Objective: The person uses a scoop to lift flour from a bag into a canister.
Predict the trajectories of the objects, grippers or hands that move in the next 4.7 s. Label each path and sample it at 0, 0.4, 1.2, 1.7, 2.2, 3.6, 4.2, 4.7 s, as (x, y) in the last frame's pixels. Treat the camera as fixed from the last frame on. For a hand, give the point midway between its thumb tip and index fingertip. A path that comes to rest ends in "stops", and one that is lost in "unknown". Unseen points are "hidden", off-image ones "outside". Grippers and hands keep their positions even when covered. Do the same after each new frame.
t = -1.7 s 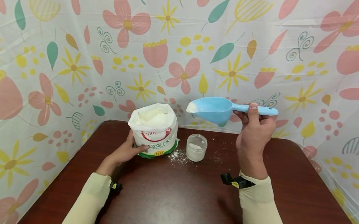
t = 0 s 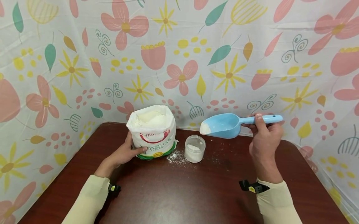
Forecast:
light blue plastic scoop: (231, 124) (228, 126) (221, 130) (218, 132) (214, 133) (209, 135) (207, 136) (206, 137)
right hand: (263, 114) (258, 115) (246, 118) (240, 119) (233, 122) (221, 129) (217, 132) (216, 133)

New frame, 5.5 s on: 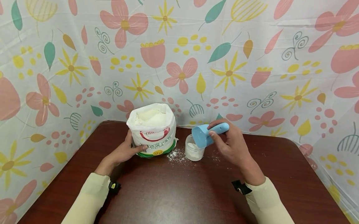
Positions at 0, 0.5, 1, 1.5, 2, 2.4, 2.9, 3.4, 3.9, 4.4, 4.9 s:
light blue plastic scoop: (206, 134) (207, 135) (208, 134) (210, 133) (221, 135) (225, 142) (224, 149) (220, 156) (221, 162) stops
right hand: (216, 131) (217, 130) (219, 128) (223, 126) (244, 122) (248, 120) (241, 125) (234, 132) (229, 138) (228, 140) (229, 141)

